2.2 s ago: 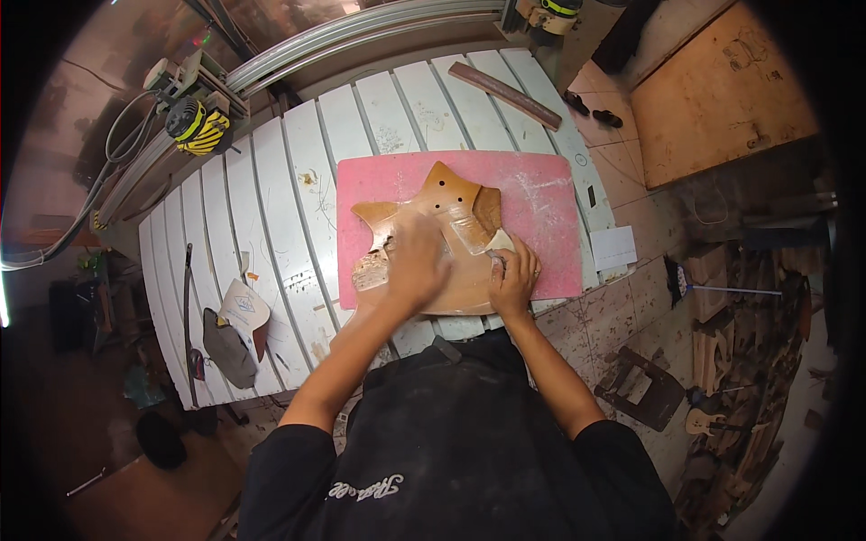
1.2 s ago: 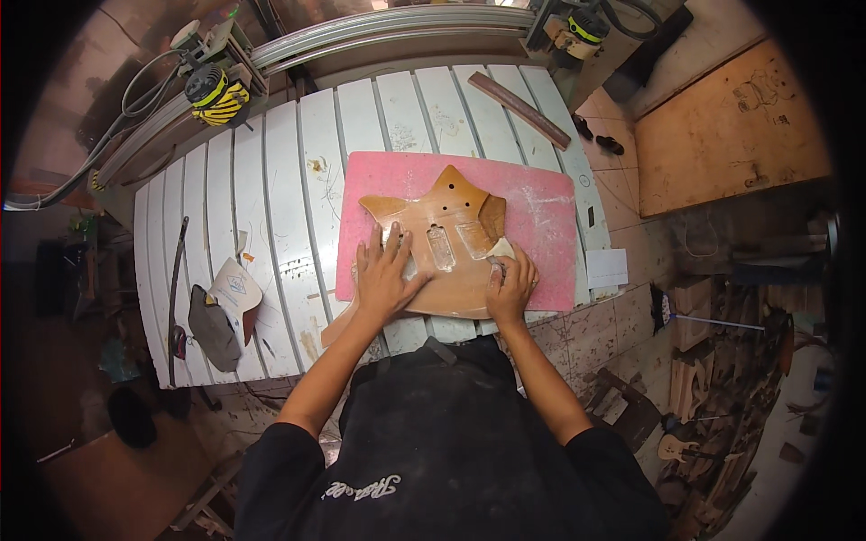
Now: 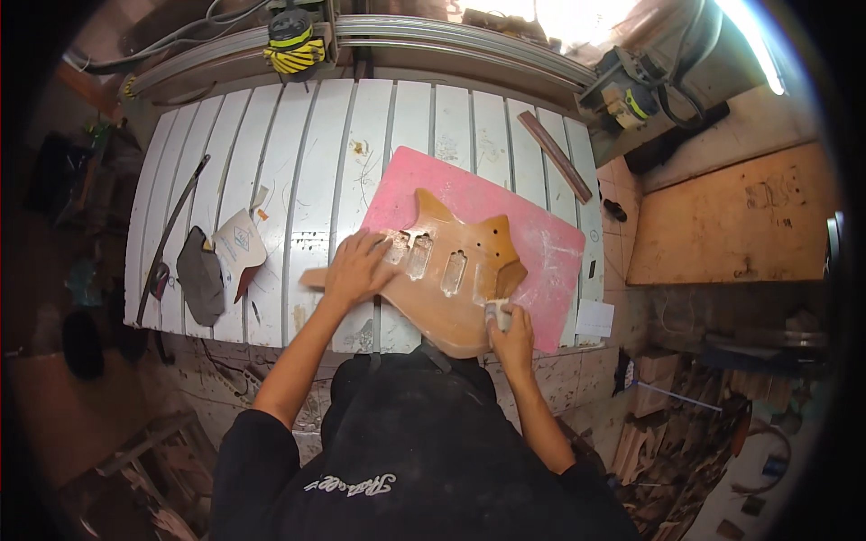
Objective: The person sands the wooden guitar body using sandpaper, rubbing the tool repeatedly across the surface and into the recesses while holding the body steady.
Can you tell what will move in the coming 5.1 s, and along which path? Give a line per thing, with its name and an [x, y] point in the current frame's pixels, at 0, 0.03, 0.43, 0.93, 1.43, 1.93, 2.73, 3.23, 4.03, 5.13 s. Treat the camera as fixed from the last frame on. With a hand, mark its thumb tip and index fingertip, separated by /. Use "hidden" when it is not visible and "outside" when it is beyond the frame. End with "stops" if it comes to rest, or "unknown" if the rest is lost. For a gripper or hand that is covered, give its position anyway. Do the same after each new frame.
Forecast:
sandpaper block: [498, 312] [495, 317] [450, 260] [443, 261] [448, 241] [436, 275] [449, 233] [432, 279] [446, 236] [452, 232]
left hand: [399, 281]/[386, 241] [398, 270]/[386, 234] [404, 235]/[381, 217] [405, 238]/[383, 222] [410, 239]/[386, 224] [410, 238]/[396, 222] stops
right hand: [497, 314]/[510, 302] [495, 319]/[508, 307] [455, 277]/[453, 261] [446, 282]/[435, 270] [449, 265]/[442, 254] [445, 286]/[435, 275] [451, 265]/[445, 252] [444, 287]/[434, 277] [450, 261]/[441, 249] [455, 264]/[448, 251]

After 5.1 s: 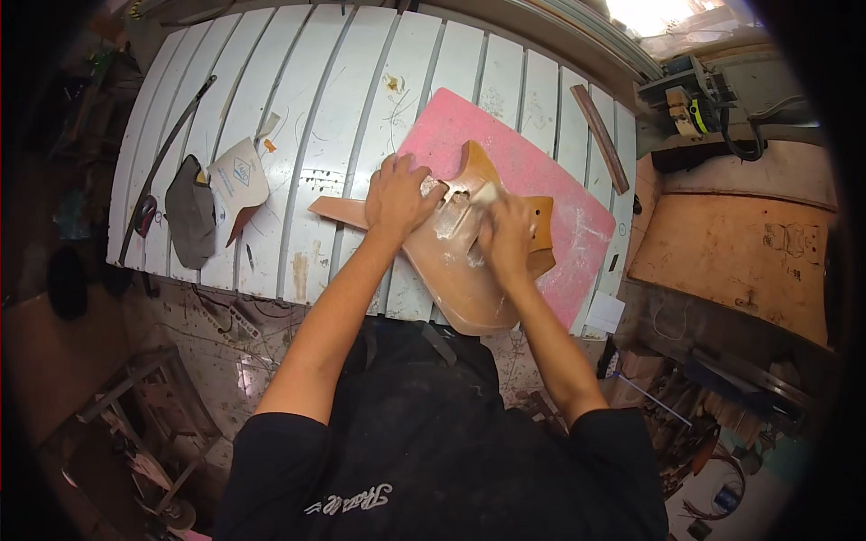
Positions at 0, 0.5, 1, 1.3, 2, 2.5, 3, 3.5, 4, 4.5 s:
sandpaper block: [484, 196] [451, 250] [510, 190] [510, 192] [507, 190] [486, 184] [475, 163] [430, 220] [458, 180] [468, 173]
left hand: [441, 188]/[425, 171] [438, 188]/[421, 171] [457, 226]/[431, 169] [456, 216]/[429, 175] [448, 218]/[425, 176] [425, 197]/[415, 167] [426, 181]/[415, 170] stops
right hand: [481, 231]/[477, 216] [460, 263]/[456, 251] [505, 206]/[508, 196] [501, 209]/[507, 196] [498, 208]/[504, 197] [486, 200]/[488, 184] [462, 201]/[459, 186] [444, 226]/[438, 216] [457, 210]/[452, 194] [460, 206]/[460, 192]

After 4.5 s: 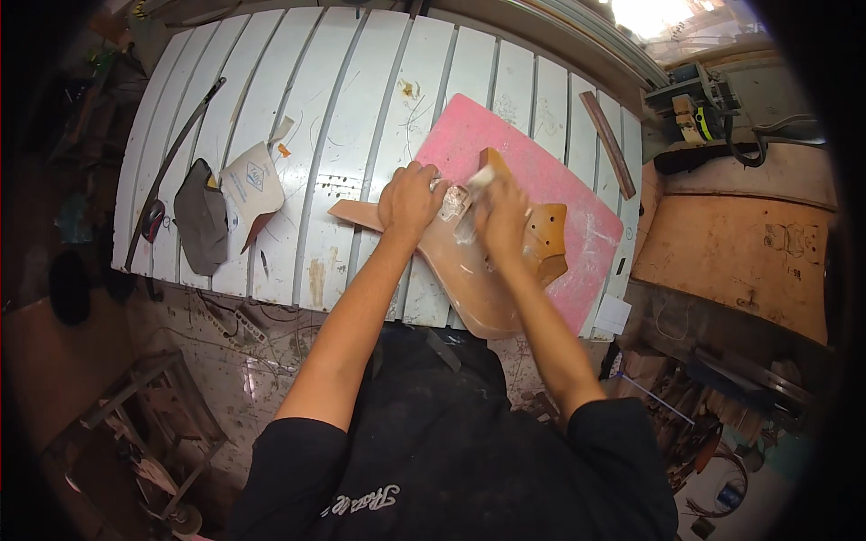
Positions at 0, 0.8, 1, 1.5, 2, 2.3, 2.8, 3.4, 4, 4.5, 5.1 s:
wooden guitar body: [464, 243] [462, 242] [465, 242] [459, 241] [457, 241] [477, 241] [473, 236] [472, 234] [471, 235] [474, 236] [477, 229]
sandpaper block: [482, 179] [449, 217] [488, 165] [458, 200] [447, 212] [556, 174] [562, 251] [548, 279] [538, 259] [562, 245] [555, 235]
left hand: [446, 185]/[433, 177] [446, 184]/[431, 176] [447, 184]/[432, 176] [445, 184]/[431, 177] [442, 184]/[429, 176] [449, 204]/[430, 173] [500, 333]/[519, 288] [473, 328]/[490, 279] [478, 321]/[491, 281] [373, 217]/[346, 179] [415, 186]/[357, 148]
right hand: [474, 211]/[474, 198] [466, 225]/[461, 210] [480, 204]/[478, 191] [468, 220]/[465, 205] [463, 225]/[460, 209] [552, 179]/[559, 174] [559, 251]/[564, 246] [547, 277]/[551, 273] [533, 259]/[538, 253] [560, 240]/[566, 236] [557, 231]/[559, 228]

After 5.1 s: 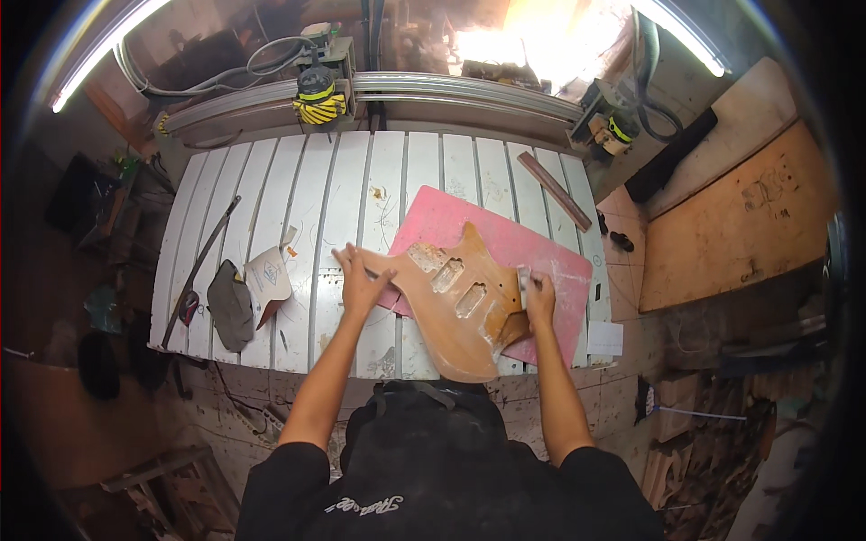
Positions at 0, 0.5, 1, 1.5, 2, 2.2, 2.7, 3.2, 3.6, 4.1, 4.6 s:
sandpaper block: [525, 283] [484, 356] [483, 325] [473, 333] [466, 346] [476, 268] [489, 260] [503, 256] [492, 285] [505, 272] [502, 267]
pink mat: [484, 272] [485, 295] stops
left hand: [395, 268]/[346, 245] [448, 247]/[427, 220] [453, 258]/[433, 228] [452, 256]/[439, 230] [465, 274]/[454, 264] stops
right hand: [524, 278]/[527, 276] [488, 360]/[494, 349] [489, 337]/[482, 326] [480, 339]/[477, 332] [471, 351]/[471, 344] [481, 289]/[480, 282] [492, 284]/[488, 274] [502, 275]/[505, 262] [495, 302]/[497, 291] [503, 291]/[506, 278] [501, 286]/[501, 274]

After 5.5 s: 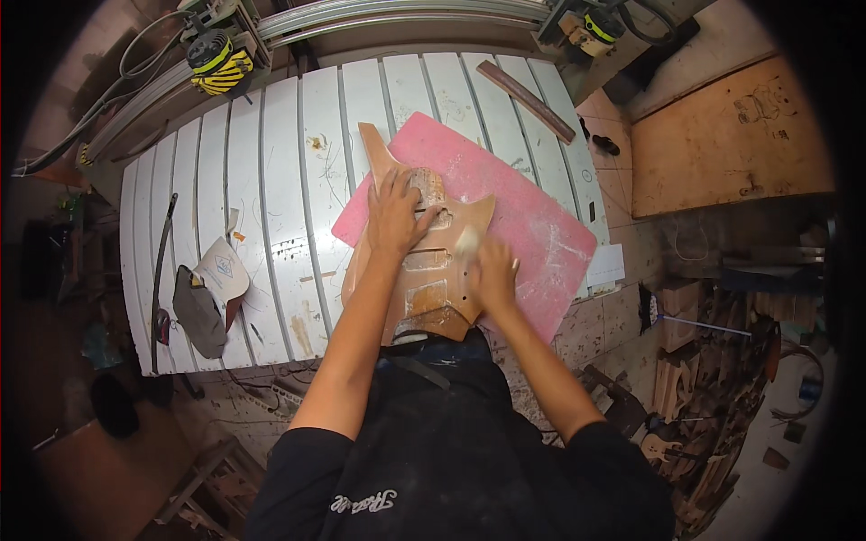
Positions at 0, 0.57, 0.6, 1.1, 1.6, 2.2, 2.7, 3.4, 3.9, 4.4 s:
sandpaper block: [468, 241] [490, 185] [488, 185] [484, 194] [486, 200] [456, 272] [456, 281] [488, 196] [491, 201] [495, 188]
right hand: [475, 256]/[474, 245] [483, 218]/[488, 200] [484, 217]/[488, 199] [484, 215]/[488, 198] [482, 227]/[485, 217] [463, 282]/[466, 263] [465, 286]/[466, 265] [487, 217]/[491, 207] [489, 228]/[496, 214] [495, 214]/[500, 195]

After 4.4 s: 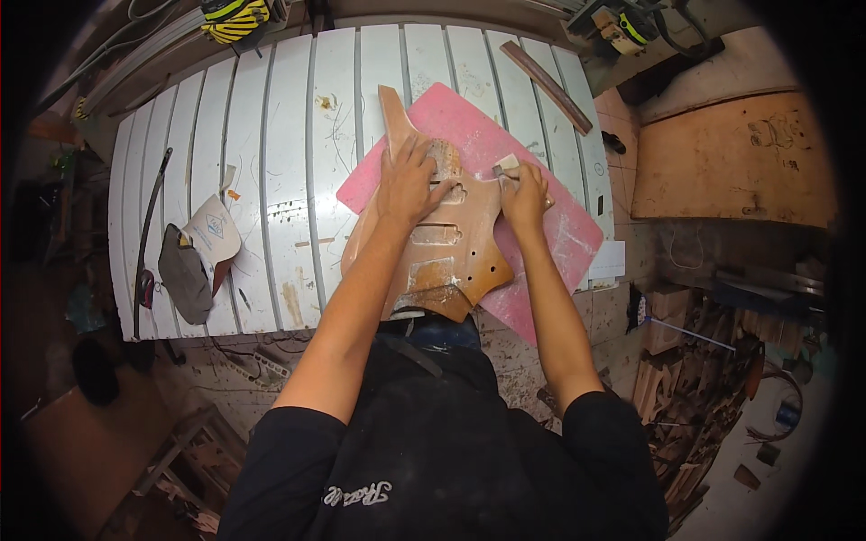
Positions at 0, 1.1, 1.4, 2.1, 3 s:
sandpaper block: [506, 168] [476, 218] [502, 171] [524, 176] [530, 243]
left hand: [452, 184]/[432, 169] [450, 182]/[427, 172] [453, 183]/[433, 171] [442, 187]/[424, 164] [493, 235]/[492, 198]
right hand: [503, 194]/[510, 175] [478, 236]/[480, 220] [499, 198]/[501, 183] [522, 188]/[534, 178] [517, 259]/[530, 249]

